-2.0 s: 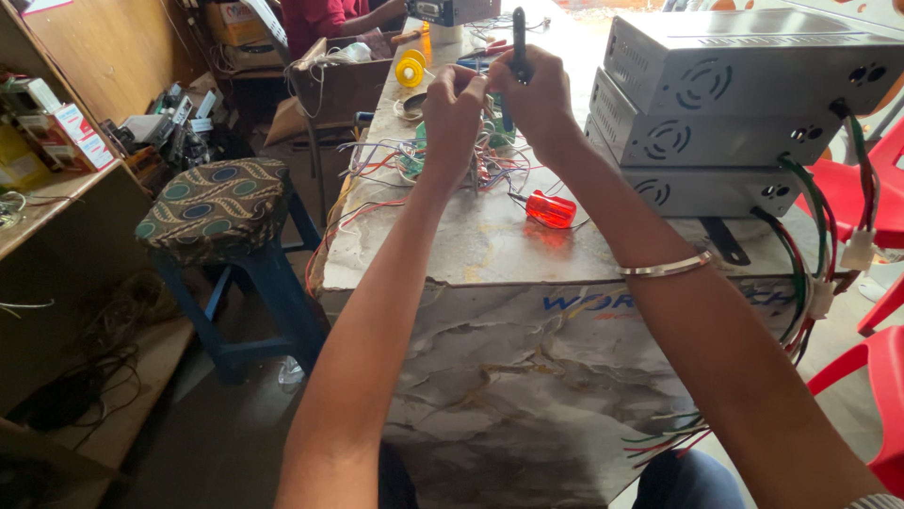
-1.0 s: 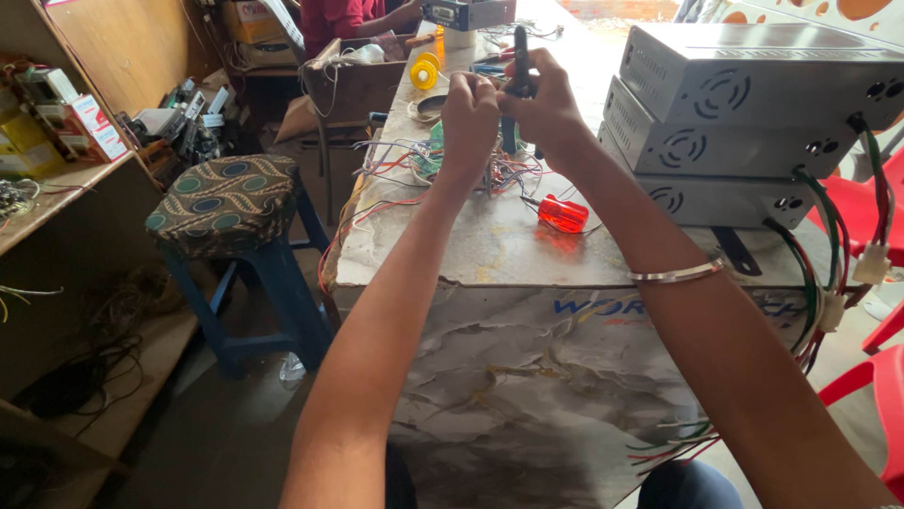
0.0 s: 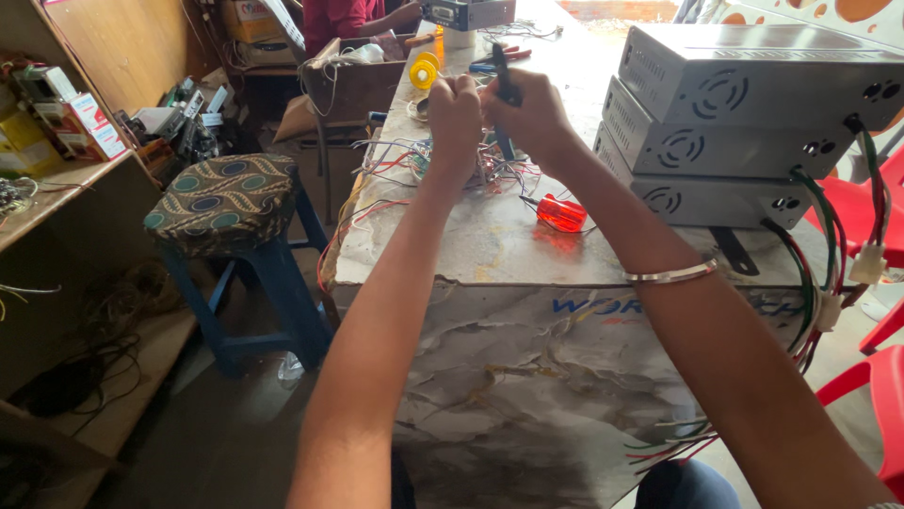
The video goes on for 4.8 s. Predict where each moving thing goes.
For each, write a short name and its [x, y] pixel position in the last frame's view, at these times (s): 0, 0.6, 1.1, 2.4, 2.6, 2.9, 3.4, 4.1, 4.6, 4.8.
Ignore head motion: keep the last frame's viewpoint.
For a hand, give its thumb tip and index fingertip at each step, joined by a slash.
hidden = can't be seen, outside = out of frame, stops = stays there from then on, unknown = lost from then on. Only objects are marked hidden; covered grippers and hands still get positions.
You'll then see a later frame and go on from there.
black wire cutter: [506, 85] [523, 75] [509, 85] [504, 95] [517, 89] [509, 97] [503, 93] [506, 97] [507, 99] [507, 106]
left hand: [467, 75]/[471, 86] [484, 80]/[488, 83] [479, 79]/[483, 82] [475, 79]/[485, 88] [477, 77]/[485, 85] [488, 76]/[489, 85] [486, 80]/[486, 88] [491, 80]/[488, 89] [517, 111]/[492, 102] [498, 109]/[491, 93]
right hand: [483, 102]/[486, 101] [500, 85]/[501, 89] [487, 97]/[489, 101] [489, 99]/[488, 112] [517, 114]/[513, 104] [513, 115]/[505, 107] [522, 126]/[511, 109] [513, 117]/[502, 100] [510, 117]/[511, 123] [504, 120]/[496, 122]

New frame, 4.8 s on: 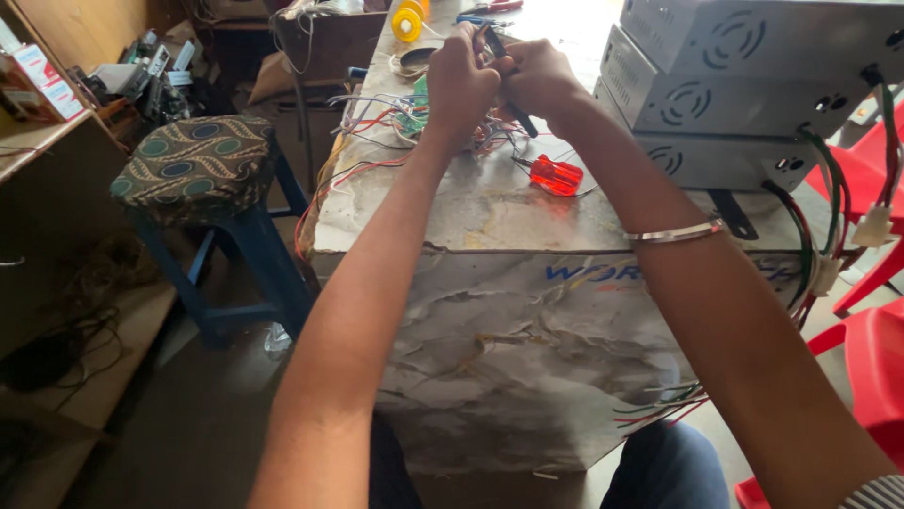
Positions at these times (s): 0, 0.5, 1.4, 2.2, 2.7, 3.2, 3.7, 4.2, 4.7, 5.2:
black wire cutter: [499, 59] [497, 56] [529, 43] [499, 53] [496, 56] [495, 59] [499, 53] [492, 48] [494, 58] [555, 37]
left hand: [490, 63]/[482, 45] [493, 61]/[475, 48] [496, 35]/[476, 44] [475, 21]/[469, 35] [467, 20]/[461, 35] [469, 26]/[464, 37] [477, 23]/[472, 32] [515, 53]/[482, 56] [483, 50]/[478, 45] [488, 33]/[459, 44]
right hand: [495, 76]/[487, 78] [488, 81]/[478, 78] [507, 61]/[502, 64] [497, 78]/[494, 84] [496, 73]/[496, 78] [495, 85]/[503, 79] [489, 77]/[511, 79] [489, 82]/[511, 81] [491, 66]/[498, 96] [525, 55]/[532, 73]

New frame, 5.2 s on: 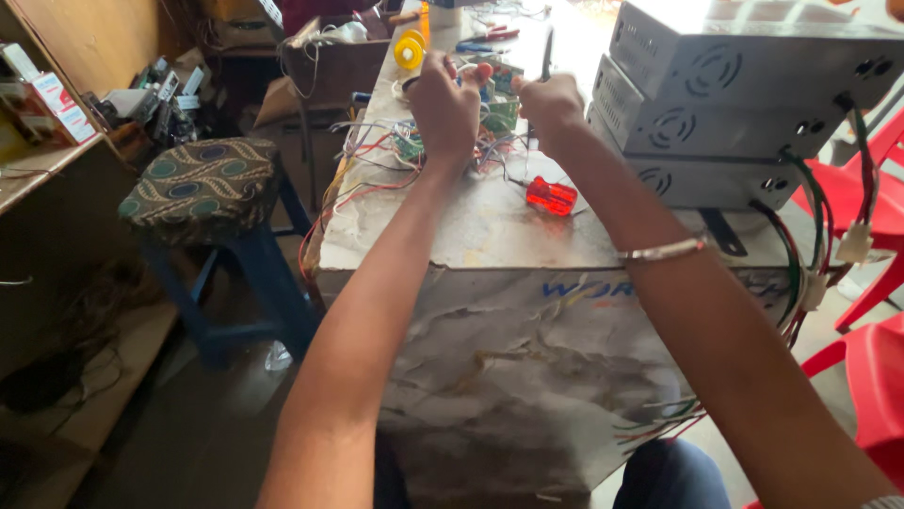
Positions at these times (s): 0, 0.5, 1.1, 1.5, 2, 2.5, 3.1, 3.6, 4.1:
black wire cutter: [545, 68] [511, 71] [484, 83] [483, 83] [484, 88] [488, 79] stops
left hand: [482, 66]/[455, 76] [460, 56]/[456, 59] [454, 51]/[450, 58] [453, 56]/[448, 61] [453, 56]/[452, 61] [472, 62]/[466, 66] stops
right hand: [517, 85]/[524, 101] [503, 93]/[505, 93] [482, 99]/[490, 93] [484, 106]/[490, 100] [490, 114]/[488, 106] [494, 100]/[495, 93] [501, 109]/[495, 81] [498, 111]/[503, 79] [506, 111]/[508, 108]

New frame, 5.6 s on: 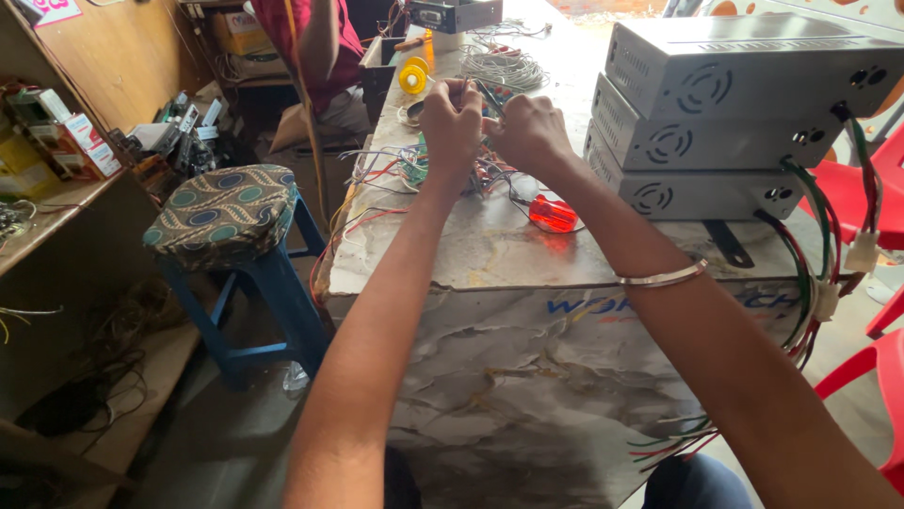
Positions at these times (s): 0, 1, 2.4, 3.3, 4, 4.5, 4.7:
black wire cutter: [492, 100] [493, 106] [509, 76] [534, 56] [536, 50] [525, 54] [507, 79]
left hand: [471, 85]/[468, 91] [495, 106]/[481, 102] [459, 92]/[469, 79] [494, 90]/[489, 85] [490, 86]/[492, 77] [471, 75]/[471, 69] [468, 73]/[468, 74]
right hand: [486, 125]/[509, 135] [493, 120]/[502, 142] [482, 97]/[486, 101] [499, 77]/[498, 67] [498, 78]/[509, 59] [498, 84]/[503, 71] [501, 95]/[493, 83]

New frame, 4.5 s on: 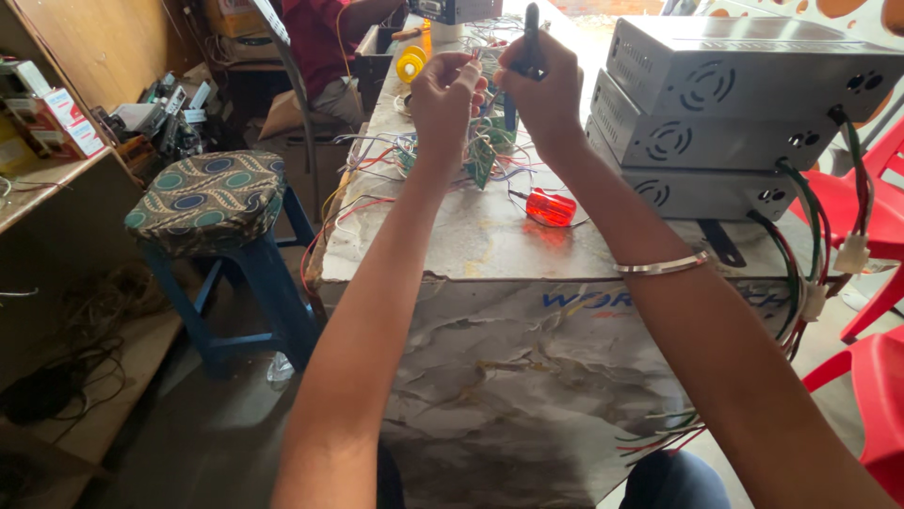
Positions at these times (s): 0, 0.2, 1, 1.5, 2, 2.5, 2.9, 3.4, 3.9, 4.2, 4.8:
black wire cutter: [531, 47] [511, 72] [499, 84] [498, 83] [494, 85] [492, 81] [490, 81] [495, 89] [491, 81] stops
left hand: [476, 65]/[475, 60] [472, 64]/[472, 65] [478, 64]/[473, 63] [477, 64]/[474, 62] [472, 63]/[468, 66] [475, 67]/[467, 65] [474, 65]/[470, 65] [474, 70]/[472, 68] [476, 68]/[475, 64] [484, 73]/[479, 66] [501, 85]/[479, 101]
right hand: [503, 76]/[508, 63] [504, 88]/[497, 75] [496, 98]/[495, 97] [497, 97]/[498, 101] [493, 103]/[494, 104] [490, 98]/[495, 95] [489, 106]/[493, 97] [489, 98]/[496, 100] [496, 101]/[501, 93] [497, 106]/[503, 82] [496, 100]/[502, 85]

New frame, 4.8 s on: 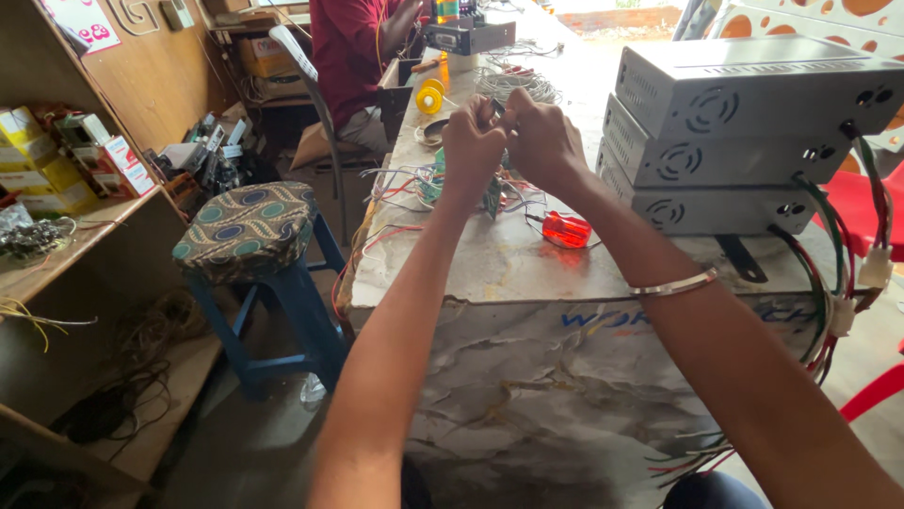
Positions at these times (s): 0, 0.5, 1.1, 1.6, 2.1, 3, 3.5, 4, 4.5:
black wire cutter: [499, 112] [502, 119] [543, 98] [519, 90] [525, 91] [507, 106] [503, 107] [518, 97] [516, 95]
left hand: [510, 114]/[490, 130] [497, 130]/[488, 135] [486, 102]/[483, 111] [493, 106]/[486, 99] [490, 108]/[485, 105] [485, 108]/[478, 108] [476, 103]/[466, 111] [485, 103]/[482, 101] [487, 107]/[484, 105]
right hand: [506, 129]/[511, 114] [503, 143]/[511, 126] [535, 101]/[539, 102] [515, 102]/[516, 93] [503, 99]/[504, 96] [500, 103]/[507, 91] [495, 110]/[504, 110] [515, 94]/[515, 78] [505, 105]/[508, 107]

